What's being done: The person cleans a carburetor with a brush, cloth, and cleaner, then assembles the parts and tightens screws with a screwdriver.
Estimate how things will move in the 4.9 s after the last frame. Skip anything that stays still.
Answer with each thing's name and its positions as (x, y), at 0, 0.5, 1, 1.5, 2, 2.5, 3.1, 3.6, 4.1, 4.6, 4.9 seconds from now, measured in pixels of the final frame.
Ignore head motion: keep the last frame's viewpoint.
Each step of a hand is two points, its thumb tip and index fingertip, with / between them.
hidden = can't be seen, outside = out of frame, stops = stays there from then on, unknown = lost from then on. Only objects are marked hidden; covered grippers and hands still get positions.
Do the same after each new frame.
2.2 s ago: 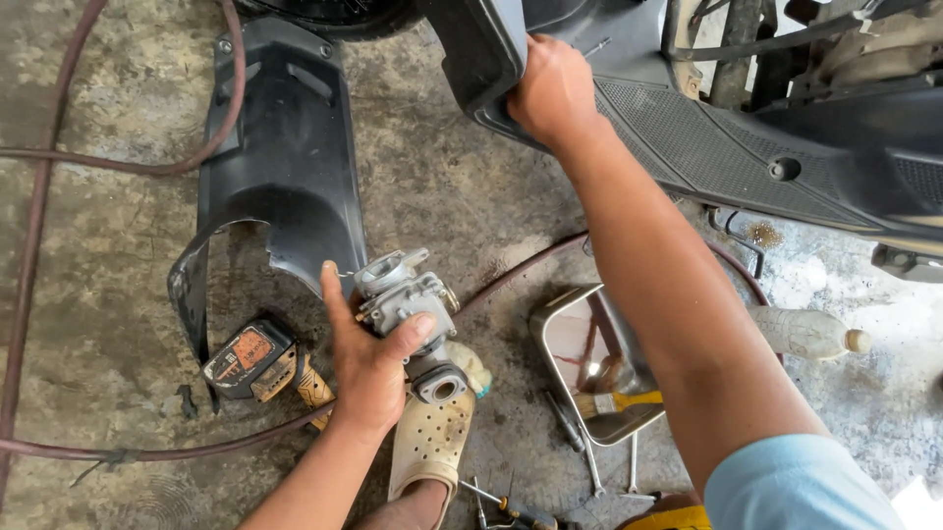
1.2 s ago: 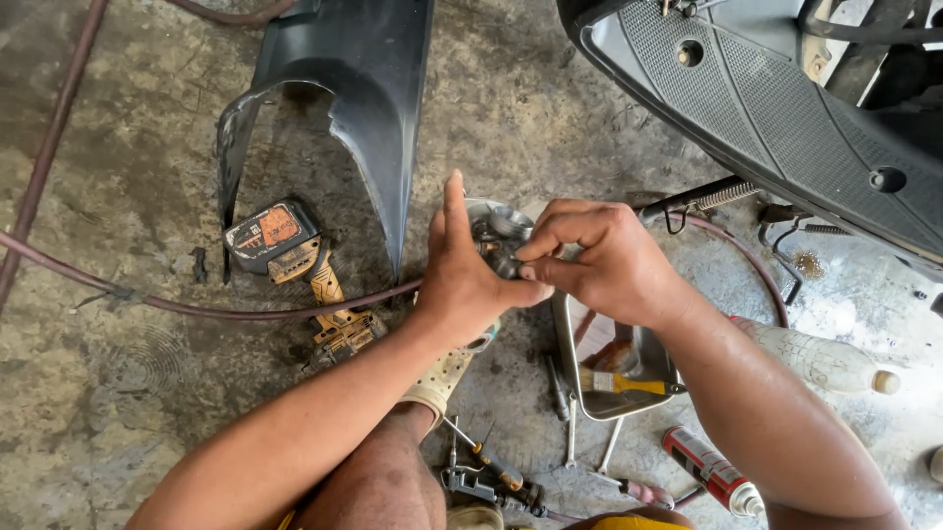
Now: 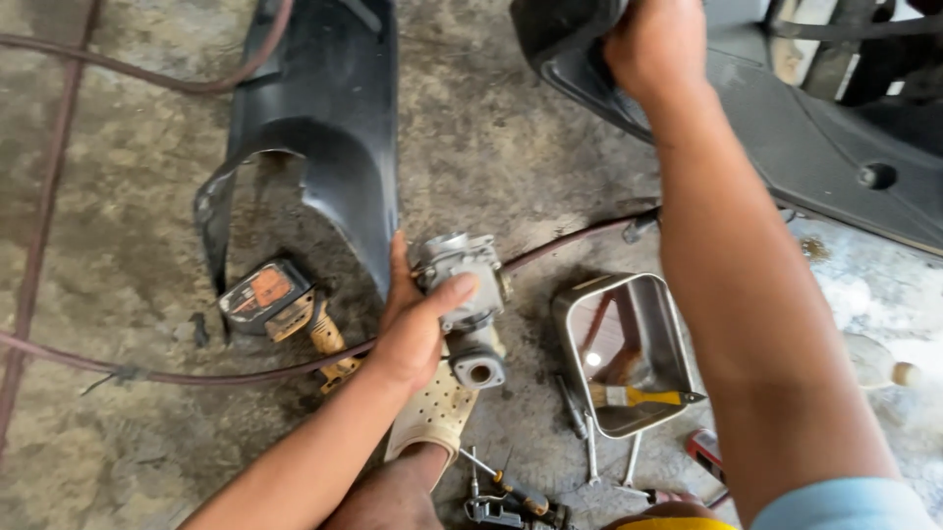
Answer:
silver metal carburetor: (463, 294) (480, 259) (488, 277) (507, 305) (554, 320) (538, 319) (522, 310) (512, 304) (498, 314) stops
gray and yellow screwdriver: (507, 483) (507, 483) (507, 483) (506, 488) outside (623, 474) (622, 455) (592, 434) (547, 440) (536, 436) (534, 440)
left hand: (483, 269)/(398, 229) (498, 250)/(395, 235) (506, 278)/(409, 253) (533, 313)/(452, 242) (582, 367)/(507, 248) (578, 369)/(491, 253) (546, 356)/(486, 247) (534, 347)/(498, 250) (510, 357)/(493, 265) (505, 365)/(494, 271) (505, 368)/(496, 276)
right hand: (626, 29)/(624, 25) (493, 315)/(502, 309) (499, 362)/(500, 336) (542, 524)/(542, 486) outside outside/(662, 503) outside/(671, 490) (655, 467)/(623, 450) (590, 488)/(581, 453) (596, 479)/(585, 436) (597, 488)/(580, 448)

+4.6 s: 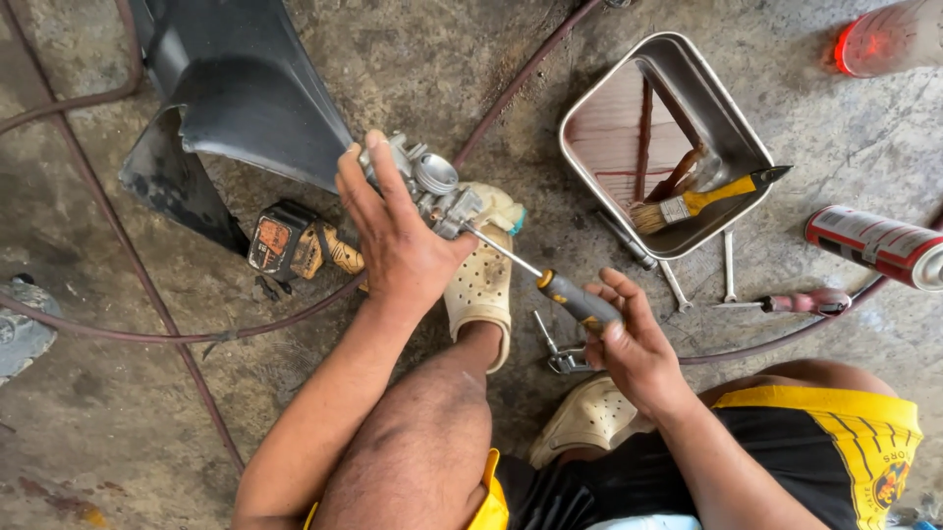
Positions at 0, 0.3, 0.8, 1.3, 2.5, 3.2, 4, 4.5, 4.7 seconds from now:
silver metal carburetor: (430, 188) (435, 189) (436, 195) (428, 195) (450, 210) (409, 189) (413, 192) (416, 204) (420, 205)
gray and yellow screwdriver: (560, 290) (558, 295) (556, 298) (544, 302) (541, 319) (532, 287) (540, 283) (533, 294) (533, 306)
left hand: (483, 233)/(377, 142) (482, 236)/(378, 146) (489, 222)/(379, 146) (474, 230)/(374, 144) (474, 248)/(417, 153) (451, 229)/(350, 147) (454, 228)/(349, 145) (454, 245)/(362, 156) (452, 251)/(368, 156)
right hand: (613, 316)/(603, 275) (614, 325)/(599, 289) (627, 313)/(599, 291) (562, 364)/(588, 306) (569, 338)/(558, 323) (591, 313)/(582, 274) (600, 302)/(586, 276) (566, 316)/(556, 289) (556, 341)/(565, 293)

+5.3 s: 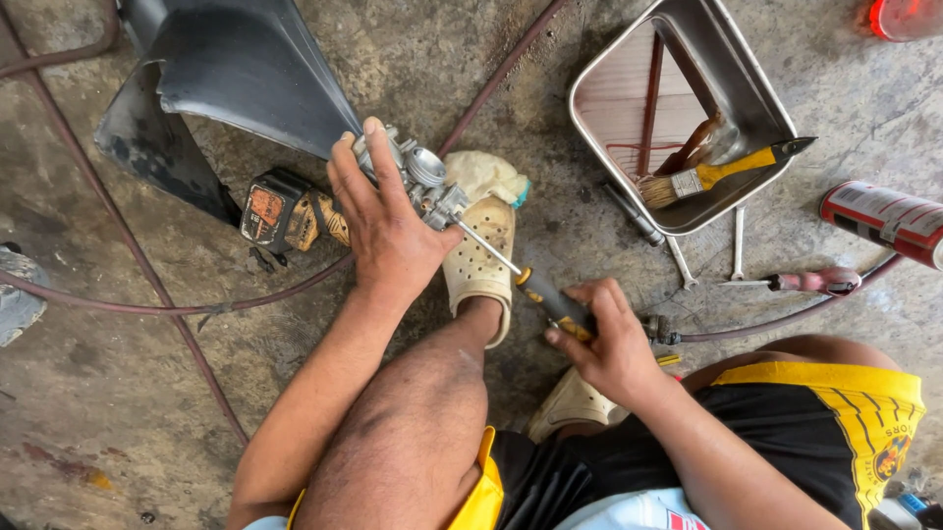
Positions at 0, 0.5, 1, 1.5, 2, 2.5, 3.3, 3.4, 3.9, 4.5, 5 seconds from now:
silver metal carburetor: (423, 180) (426, 183) (437, 188) (435, 198) (418, 212) (458, 232) (472, 230) stops
gray and yellow screwdriver: (535, 287) (541, 284) (540, 298) (535, 311) (606, 244) (512, 194) (556, 257) (582, 306) (543, 327) stops
left hand: (450, 230)/(368, 123) (453, 232)/(373, 125) (458, 239)/(391, 128) (458, 250)/(400, 136) (452, 231)/(338, 154) (491, 284)/(400, 193) (492, 261)/(481, 217) (492, 258)/(474, 214) (487, 252)/(457, 210) (493, 251)/(458, 210) (493, 260)/(461, 210)
right hand: (549, 334)/(567, 289) (556, 337)/(575, 295) (542, 340)/(554, 282) (547, 367)/(538, 321) (554, 299)/(561, 263) (492, 251)/(483, 213) (556, 303)/(573, 257) (584, 348)/(597, 289) (554, 364)/(550, 309) (556, 362)/(556, 316) (566, 362)/(571, 326)

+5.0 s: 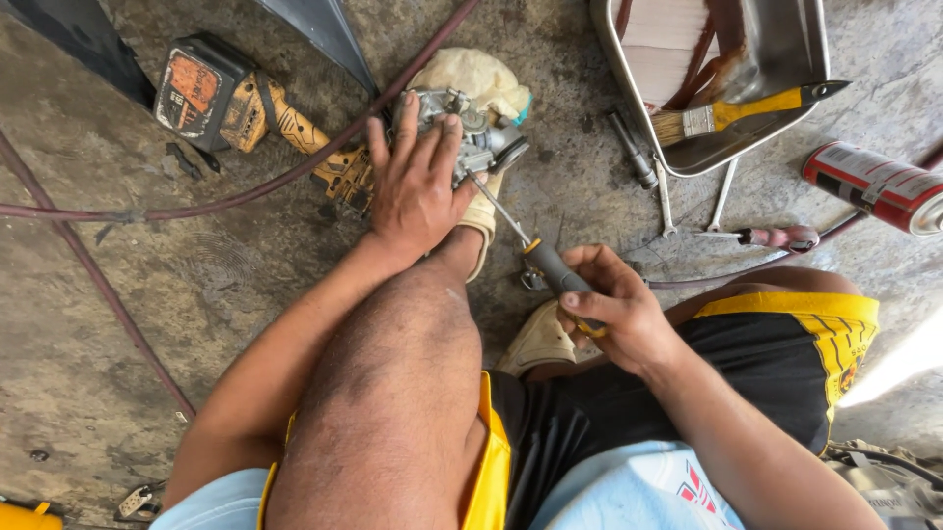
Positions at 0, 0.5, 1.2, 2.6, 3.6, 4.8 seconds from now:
silver metal carburetor: (463, 138) (475, 148) (510, 142) (485, 182) stops
gray and yellow screwdriver: (542, 258) (571, 264) (622, 196) (613, 202) (604, 199) (611, 191)
left hand: (484, 185)/(455, 118) (481, 213)/(479, 155) (532, 191)/(517, 105) (505, 218)/(496, 171) (506, 214)/(497, 165) (494, 221)/(491, 166)
right hand: (563, 304)/(568, 266) (607, 287)/(607, 260) (658, 239)/(686, 192) (677, 223)/(678, 180) (686, 193)/(665, 177) (685, 185)/(673, 175)

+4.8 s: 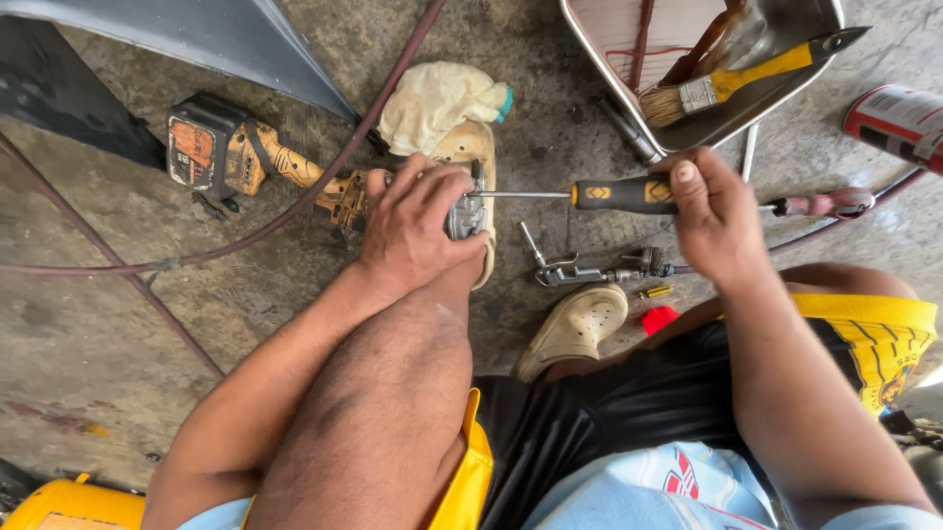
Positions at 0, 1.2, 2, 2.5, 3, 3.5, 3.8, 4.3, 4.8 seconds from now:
silver metal carburetor: (460, 203) (457, 204) (448, 209) (447, 217) (449, 220) (450, 206) (439, 161) stops
gray and yellow screwdriver: (592, 194) (587, 197) (567, 225) (571, 225) (562, 244) (556, 253) (635, 175) (572, 226) (553, 234)
left hand: (480, 237)/(464, 187) (486, 228)/(463, 191) (473, 240)/(453, 195) (464, 253)/(446, 206) (466, 247)/(447, 213) (462, 246)/(441, 213) (468, 223)/(427, 193) (470, 209)/(450, 161) (461, 195)/(456, 167)
right hand: (669, 180)/(659, 168) (673, 185)/(657, 164) (611, 253)/(624, 212) (619, 254)/(610, 214) (593, 286)/(579, 230) (591, 291)/(556, 228) (646, 251)/(647, 187) (594, 272)/(598, 221) (575, 265)/(580, 227)

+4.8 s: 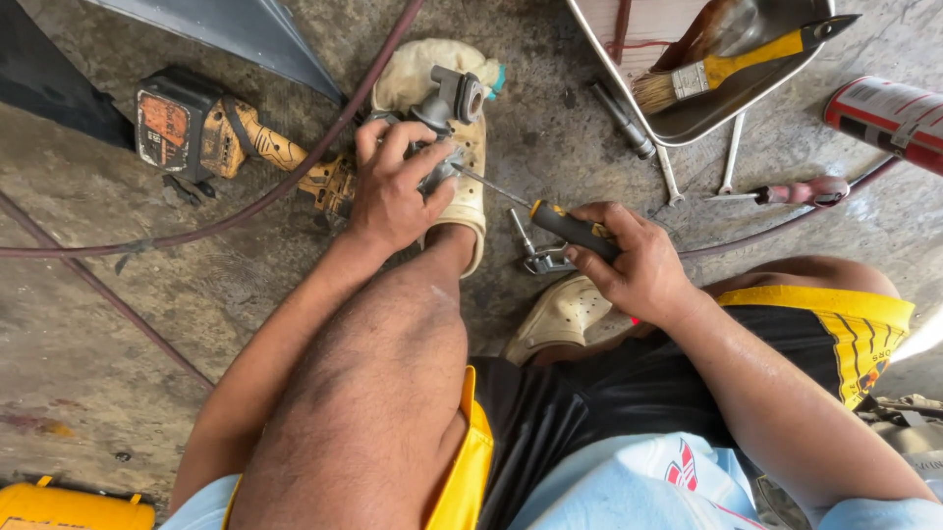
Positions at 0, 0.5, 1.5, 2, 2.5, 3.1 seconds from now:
gray and yellow screwdriver: (550, 218) (543, 219) (561, 181) (567, 185) (564, 176) (512, 170)
metal air blow gun with hose: (551, 261) (551, 261) (551, 261) (551, 261) (551, 261) (572, 268)
left hand: (455, 178)/(450, 148) (448, 173)/(443, 146) (430, 168)/(441, 135) (442, 162)/(453, 146) (458, 164)/(460, 142) (457, 161)/(436, 149)
right hand: (572, 249)/(577, 211) (565, 255)/(566, 221) (622, 185)/(608, 173) (622, 208)/(629, 176) (625, 175)/(612, 158) (550, 264)/(549, 250)

